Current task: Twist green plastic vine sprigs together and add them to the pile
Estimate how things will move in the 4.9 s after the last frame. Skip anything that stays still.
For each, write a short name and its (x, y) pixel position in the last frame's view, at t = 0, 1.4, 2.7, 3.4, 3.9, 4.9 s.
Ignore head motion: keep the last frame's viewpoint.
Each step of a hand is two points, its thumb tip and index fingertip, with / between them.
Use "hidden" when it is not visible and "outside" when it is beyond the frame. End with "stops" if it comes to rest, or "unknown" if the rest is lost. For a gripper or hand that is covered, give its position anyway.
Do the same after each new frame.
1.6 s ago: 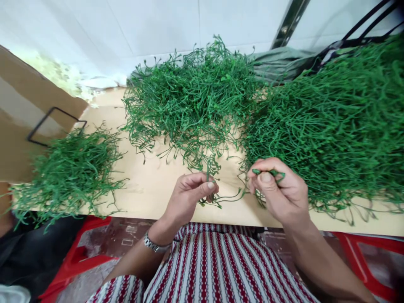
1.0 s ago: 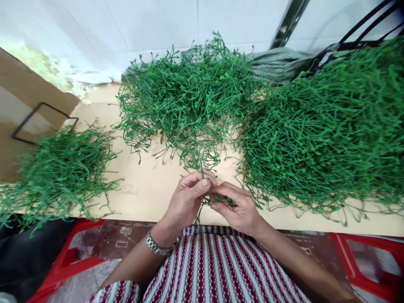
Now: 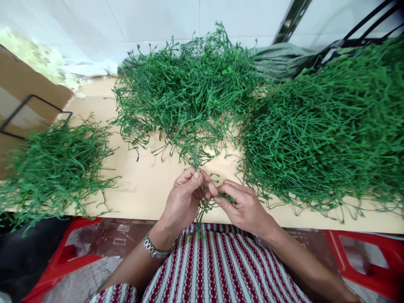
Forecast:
tangled bunch of green plastic sprigs: (203, 204) (210, 201) (207, 197) (203, 189) (206, 187) (213, 182)
small bundle of green plastic sprigs: (227, 198) (233, 195) (220, 197) (296, 194) hidden hidden
left hand: (204, 172)/(208, 182) (211, 177)/(214, 186) (213, 180)/(207, 194) (206, 183)/(194, 196) unknown
right hand: (215, 199)/(213, 200) (216, 197)/(217, 196) (213, 199)/(210, 200) (284, 192)/(277, 196) (356, 79)/(358, 78) (244, 176)/(235, 172)

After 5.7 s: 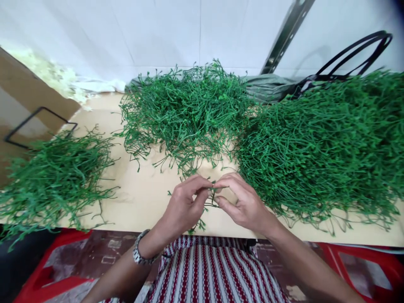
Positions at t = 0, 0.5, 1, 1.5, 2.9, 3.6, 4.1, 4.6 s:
tangled bunch of green plastic sprigs: (205, 202) (211, 200) (213, 198) (212, 199) (209, 197) (184, 209) (188, 209) (193, 208)
small bundle of green plastic sprigs: hidden hidden hidden hidden (236, 196) (226, 196) (219, 196) (217, 201)
left hand: (210, 192)/(218, 192) (216, 190)/(221, 193) (214, 191)/(221, 191) (217, 194)/(222, 203) (221, 194)/(225, 200) (203, 213)/(205, 225) (212, 195)/(211, 192) (211, 204)/(214, 200)
right hand: (219, 197)/(215, 189) (219, 198)/(223, 176) (240, 192)/(252, 169) (228, 195)/(223, 196) (231, 197)/(228, 198) (230, 210)/(225, 215) (207, 201)/(207, 200) (214, 202)/(211, 204)

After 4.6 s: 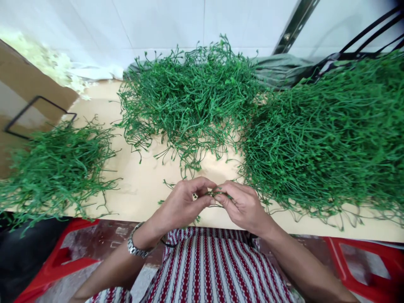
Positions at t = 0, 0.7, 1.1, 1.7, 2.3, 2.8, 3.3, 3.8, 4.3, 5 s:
tangled bunch of green plastic sprigs: (196, 200) (199, 200) (202, 207) (205, 211) (202, 207) (206, 213) (209, 204) (213, 208) (206, 204) (209, 208)
small bundle of green plastic sprigs: (221, 194) (223, 196) (225, 206) (229, 194) (230, 191) (233, 206) (232, 185) (233, 195) (243, 181) (232, 190)
left hand: (214, 198)/(218, 193) (219, 201)/(216, 198) (213, 207)/(213, 214) (221, 194)/(216, 198) (225, 187)/(219, 193) (218, 182)/(211, 189) (226, 180)/(220, 185) (225, 177)/(218, 181) (219, 172)/(214, 177) (227, 176)/(221, 180)
right hand: (218, 195)/(214, 197) (219, 196)/(217, 201) (220, 206)/(228, 215) (226, 190)/(223, 195) (218, 193)/(217, 197) (229, 204)/(227, 210) (224, 185)/(219, 187) (223, 193)/(223, 199) (238, 182)/(234, 185) (221, 192)/(222, 202)

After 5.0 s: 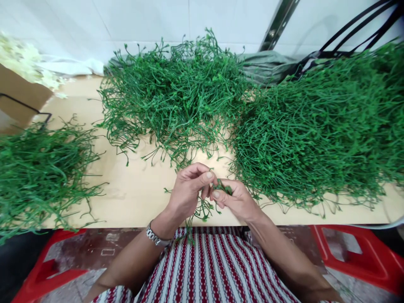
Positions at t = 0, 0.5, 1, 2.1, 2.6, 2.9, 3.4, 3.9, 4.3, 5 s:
tangled bunch of green plastic sprigs: (201, 209) (201, 197) (205, 190) (199, 193) (187, 214) (171, 213) (187, 204) (192, 198) (189, 197) (188, 209)
small bundle of green plastic sprigs: (223, 189) (399, 94) hidden hidden hidden hidden hidden hidden hidden hidden
single green plastic sprig: hidden hidden hidden (222, 163) (187, 227) outside hidden hidden hidden hidden
left hand: (217, 175)/(212, 179) (200, 158)/(193, 164) (205, 154)/(199, 163) (186, 178)/(189, 181) (198, 201)/(193, 210) (172, 209)/(169, 218) (181, 198)/(187, 201) (195, 181)/(197, 184) (195, 176)/(189, 174) (204, 189)/(201, 196)
right hand: (212, 192)/(214, 201) (376, 88)/(362, 99) (336, 82)/(336, 71) (219, 167)/(215, 175) (185, 229)/(170, 229) (192, 256)/(173, 240) (202, 185)/(197, 188) (201, 180)/(201, 187) (202, 189)/(201, 194) (204, 196)/(196, 185)

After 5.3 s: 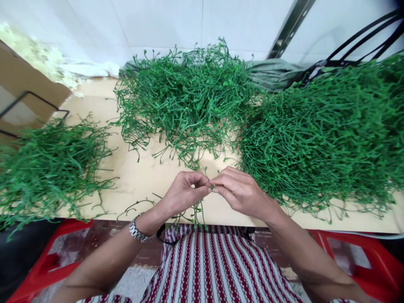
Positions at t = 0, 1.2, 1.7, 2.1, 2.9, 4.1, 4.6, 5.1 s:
tangled bunch of green plastic sprigs: (197, 206) (196, 213) (205, 201) (202, 200) (195, 200) hidden hidden (198, 177)
left hand: (212, 189)/(210, 193) (218, 195)/(217, 200) (215, 180)/(217, 179) (213, 184)/(217, 188) (208, 183)/(206, 185) (205, 191)/(201, 205) unknown
right hand: (217, 188)/(211, 187) (236, 182)/(231, 182) (214, 181)/(209, 174) (212, 186)/(208, 188) (222, 181)/(216, 186) (217, 197)/(216, 203) outside/(383, 100) outside/(394, 79)

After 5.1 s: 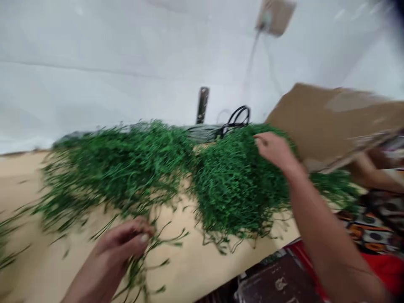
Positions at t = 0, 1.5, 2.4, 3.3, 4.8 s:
tangled bunch of green plastic sprigs: (146, 257) (164, 270) (153, 295) (143, 298) (132, 267)
small bundle of green plastic sprigs: hidden (175, 243) (185, 272) (174, 257) hidden
left hand: (149, 237)/(150, 239) (165, 248)/(167, 252) (170, 262)/(169, 275) (161, 249)/(157, 251) (141, 224)/(133, 229)
right hand: (260, 140)/(255, 140) (169, 257)/(175, 251) (179, 269)/(184, 274) (162, 266)/(167, 271) unknown

